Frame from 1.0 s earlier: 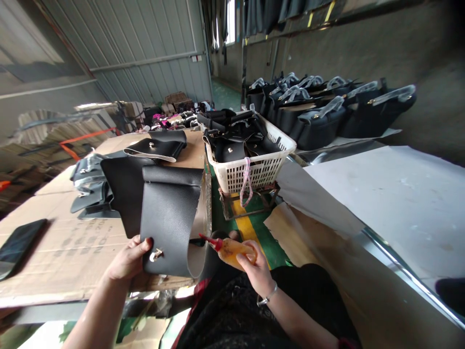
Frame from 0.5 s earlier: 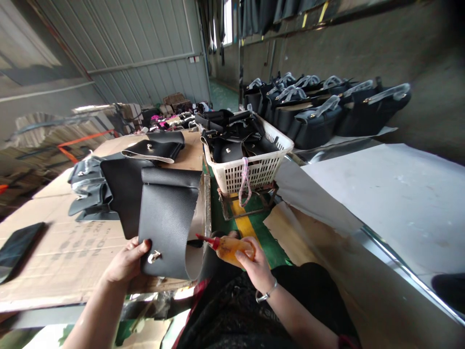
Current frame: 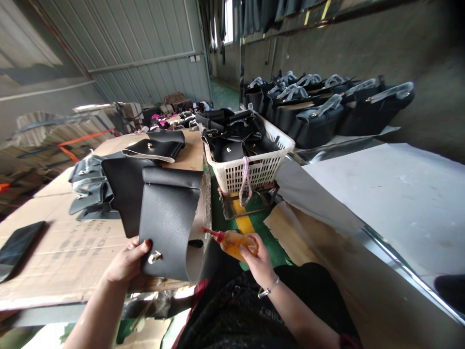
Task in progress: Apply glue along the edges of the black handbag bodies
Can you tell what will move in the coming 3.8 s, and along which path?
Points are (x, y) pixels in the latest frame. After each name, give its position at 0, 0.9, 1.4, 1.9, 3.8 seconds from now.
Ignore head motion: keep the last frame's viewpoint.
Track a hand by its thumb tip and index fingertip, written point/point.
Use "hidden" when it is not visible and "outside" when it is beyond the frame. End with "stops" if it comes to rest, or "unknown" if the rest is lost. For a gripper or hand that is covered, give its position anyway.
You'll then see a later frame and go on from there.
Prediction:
amber glue bottle with red nozzle: (236, 244) (240, 253) (242, 262) (244, 261) (260, 265)
right hand: (240, 246)/(244, 240) (245, 255)/(248, 248) (248, 261)/(252, 258) (251, 263)/(254, 265) (269, 263)/(267, 260)

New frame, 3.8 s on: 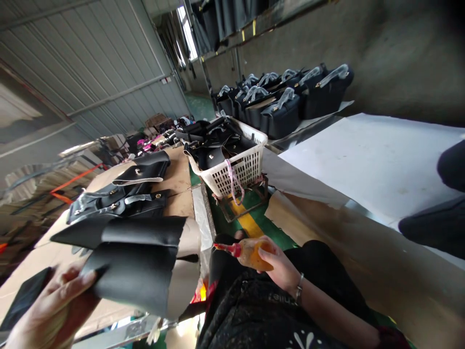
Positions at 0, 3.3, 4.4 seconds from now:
amber glue bottle with red nozzle: (252, 253) (241, 258) (247, 279)
right hand: (258, 249)/(259, 248) (245, 255)/(249, 252) (251, 273)/(254, 267)

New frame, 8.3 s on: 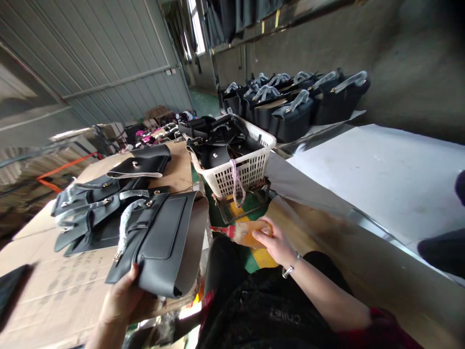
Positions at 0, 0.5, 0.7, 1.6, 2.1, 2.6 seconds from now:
amber glue bottle with red nozzle: (247, 234) (240, 243) (239, 248) (245, 234) (242, 267) (241, 246)
left hand: (138, 261)/(150, 254) (139, 263)/(150, 252) (141, 262)/(152, 253) (143, 260)/(154, 255) (145, 257)/(156, 253) (147, 260)/(156, 251)
right hand: (253, 232)/(257, 227) (244, 241)/(248, 236) (244, 245)/(248, 240) (249, 233)/(253, 228) (247, 263)/(250, 258) (247, 246)/(251, 240)

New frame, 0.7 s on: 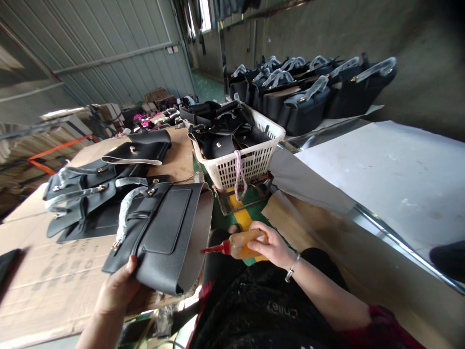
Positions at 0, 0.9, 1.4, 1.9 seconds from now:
amber glue bottle with red nozzle: (242, 244) (248, 229) (244, 264) (243, 242)
right hand: (247, 241)/(251, 236) (252, 229)/(256, 224) (249, 260)/(252, 254) (250, 242)/(254, 237)

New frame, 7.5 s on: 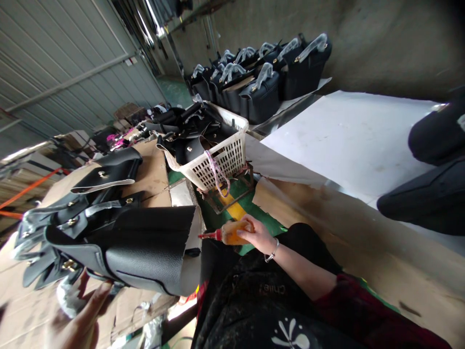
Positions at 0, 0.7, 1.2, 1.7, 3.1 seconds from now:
amber glue bottle with red nozzle: (232, 233) (237, 248) (238, 246) (235, 243) (232, 244)
right hand: (236, 232)/(242, 228) (242, 249)/(247, 246) (243, 245)/(249, 243) (239, 240)/(245, 238) (237, 243)/(243, 239)

